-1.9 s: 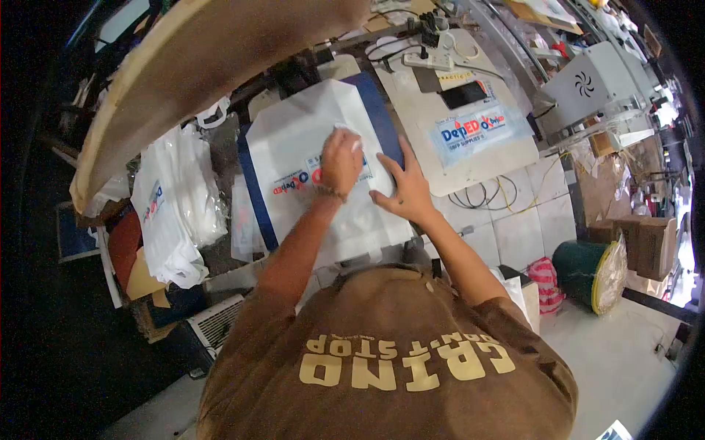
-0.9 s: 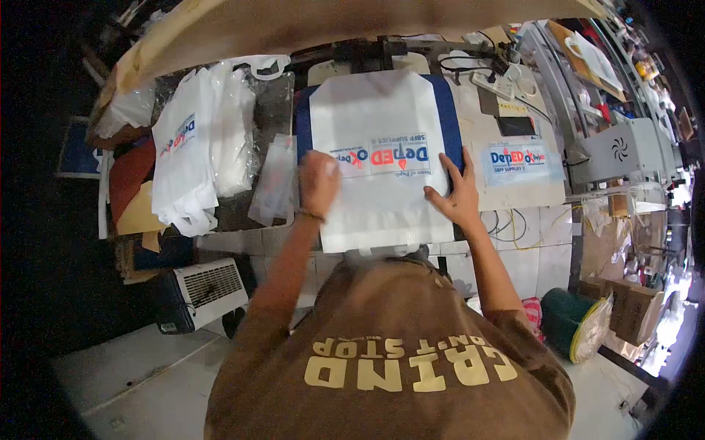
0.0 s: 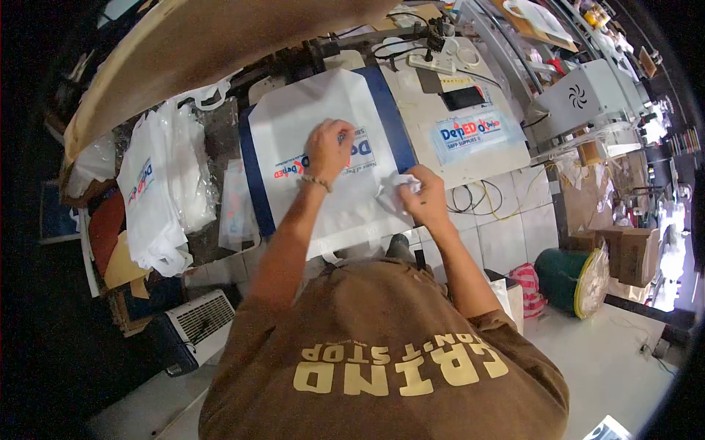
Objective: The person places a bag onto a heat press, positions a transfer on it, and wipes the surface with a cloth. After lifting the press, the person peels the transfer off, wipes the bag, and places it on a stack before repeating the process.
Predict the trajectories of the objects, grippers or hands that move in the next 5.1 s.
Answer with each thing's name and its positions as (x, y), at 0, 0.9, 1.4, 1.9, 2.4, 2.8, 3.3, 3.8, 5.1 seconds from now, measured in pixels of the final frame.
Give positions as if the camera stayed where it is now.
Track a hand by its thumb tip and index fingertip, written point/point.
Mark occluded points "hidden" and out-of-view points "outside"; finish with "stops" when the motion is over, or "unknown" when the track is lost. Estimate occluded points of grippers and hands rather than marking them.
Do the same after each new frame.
crumpled white cloth: (397, 191) (391, 193) (392, 192) (391, 193) (391, 191) (392, 191) (390, 191) (387, 162) (386, 163)
translucent transfer film: (308, 164) (308, 164) (308, 164) (327, 158) (326, 154) (326, 153) (327, 154) (329, 153) (326, 162)
left hand: (354, 131)/(352, 125) (361, 126)/(365, 123) (359, 139)/(359, 138) (355, 149)/(355, 150) (353, 161)/(352, 162) (349, 168)/(350, 166) (343, 176)/(343, 176) (345, 164)/(346, 164) (316, 200)/(317, 200)
right hand: (400, 179)/(404, 174) (393, 184)/(404, 184) (393, 184)/(404, 184) (393, 183)/(404, 184) (393, 183)/(404, 183) (393, 184)/(404, 184) (393, 186)/(393, 169) (386, 149)/(374, 135) (382, 152)/(373, 136)

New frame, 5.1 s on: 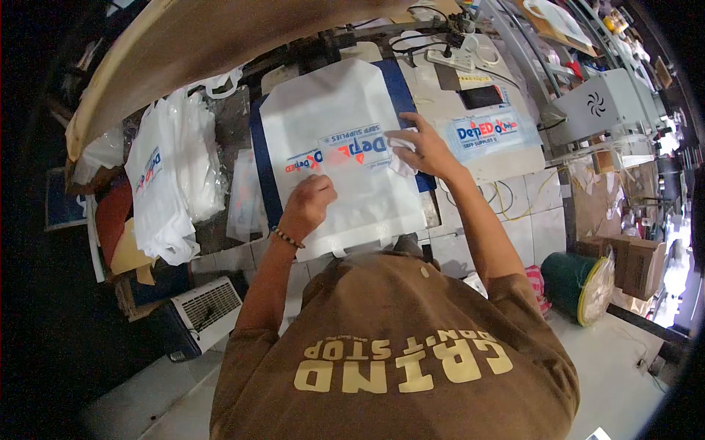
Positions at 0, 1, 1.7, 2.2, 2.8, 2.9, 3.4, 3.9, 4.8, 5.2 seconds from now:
crumpled white cloth: (401, 162) (403, 159) (400, 143) (325, 149) (330, 150) (317, 163) (319, 165) (308, 164) (326, 165) (286, 177)
left hand: (328, 196)/(329, 196) (323, 200)/(318, 184) (334, 174)/(316, 134) (310, 167)/(326, 152) (314, 159)/(323, 145) (310, 164)/(319, 151) (306, 166)/(316, 152) (291, 176)/(302, 166) (308, 166)/(317, 157) (285, 174)/(291, 166)
right hand: (398, 150)/(389, 133) (398, 149)/(388, 132) (388, 146)/(396, 108) (308, 217)/(310, 194) (308, 216)/(313, 187) stops

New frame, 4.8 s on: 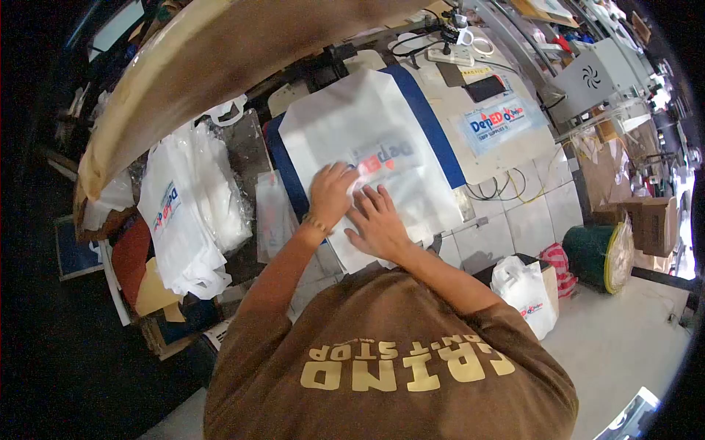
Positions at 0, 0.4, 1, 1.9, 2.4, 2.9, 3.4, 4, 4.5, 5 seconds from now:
white printed tote bag: (367, 165) (367, 165) (367, 165) (367, 165) (367, 165) (367, 165) (362, 171) (554, 257) (525, 311) (527, 304)
crumpled white cloth: (357, 176) (317, 194) (382, 230) (396, 232) (397, 232) (393, 239) (440, 217) (533, 325) (481, 313) (465, 296)
translucent transfer film: (372, 162) (372, 162) (365, 165) (372, 158) (369, 147) (316, 224) (271, 297) hidden hidden hidden
left hand: (339, 180)/(347, 169) (316, 191)/(321, 182) (324, 205)/(321, 178) (330, 166)/(327, 164) (336, 135)/(332, 134) (287, 117)/(287, 113) (283, 273)/(280, 269) (403, 297)/(401, 283) (468, 279)/(465, 267) (469, 279)/(463, 267)
right hand: (348, 228)/(348, 199) (349, 228)/(347, 200) (381, 226)/(373, 215) (345, 246)/(343, 214) (347, 245)/(343, 212) (386, 237)/(385, 213) (436, 211)/(448, 200) (549, 314)/(550, 309) (494, 318)/(495, 309) (478, 302)/(479, 293)

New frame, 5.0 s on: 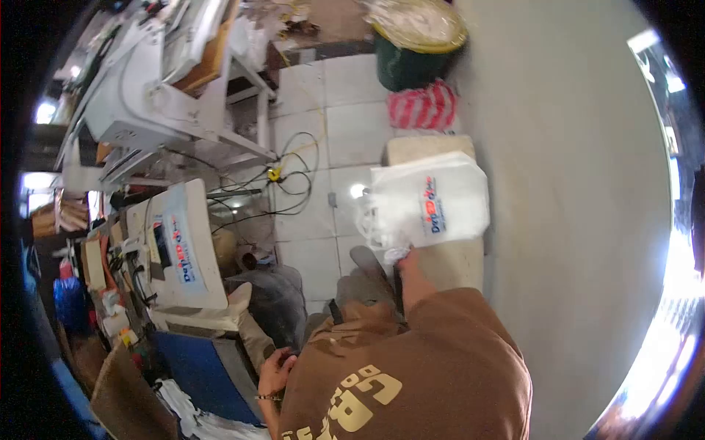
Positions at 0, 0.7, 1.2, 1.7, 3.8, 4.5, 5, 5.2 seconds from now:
crumpled white cloth: (394, 256) (346, 313) (284, 378) (260, 424) hidden (235, 437) (233, 424) (224, 429)
heat press upper platen with lever: (127, 396) (127, 396) (127, 396) (127, 396) hidden (208, 377) stops
left hand: (292, 355)/(287, 348) (271, 410)/(276, 407) outside outside unknown
right hand: (408, 240)/(399, 236) (370, 245)/(387, 244) (268, 392)/(276, 384) (237, 438)/(247, 431) unknown

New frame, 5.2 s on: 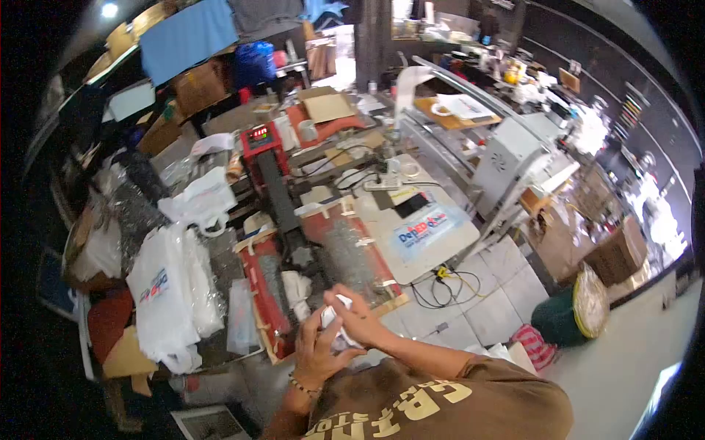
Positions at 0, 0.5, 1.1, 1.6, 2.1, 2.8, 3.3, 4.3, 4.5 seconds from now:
crumpled white cloth: (335, 315) (332, 302) (342, 307) (292, 305) (220, 264) stops
left hand: (358, 342)/(328, 315) (328, 312)/(322, 302) (342, 327)/(336, 314) (271, 315)/(269, 297) (218, 275)/(208, 260) (255, 307)/(236, 298) (259, 278)/(256, 272) (301, 251)/(284, 246) (303, 253)/(285, 249)
right hand: (327, 293)/(328, 303) (345, 282)/(316, 285) (346, 288)/(341, 306) (326, 320)/(319, 277) (306, 321)/(308, 313) (299, 331)/(304, 321) (299, 340)/(304, 325) (314, 348)/(322, 328) (317, 357)/(340, 344)

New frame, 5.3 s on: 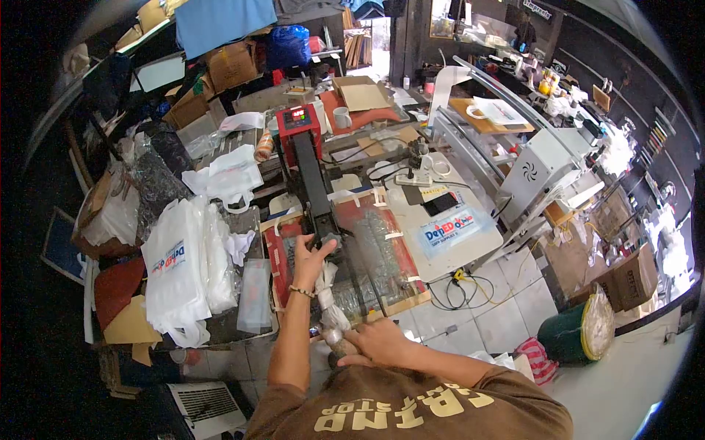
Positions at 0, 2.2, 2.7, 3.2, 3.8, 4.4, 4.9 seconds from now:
heat press upper platen with lever: (344, 258) hidden hidden hidden (299, 145) stops

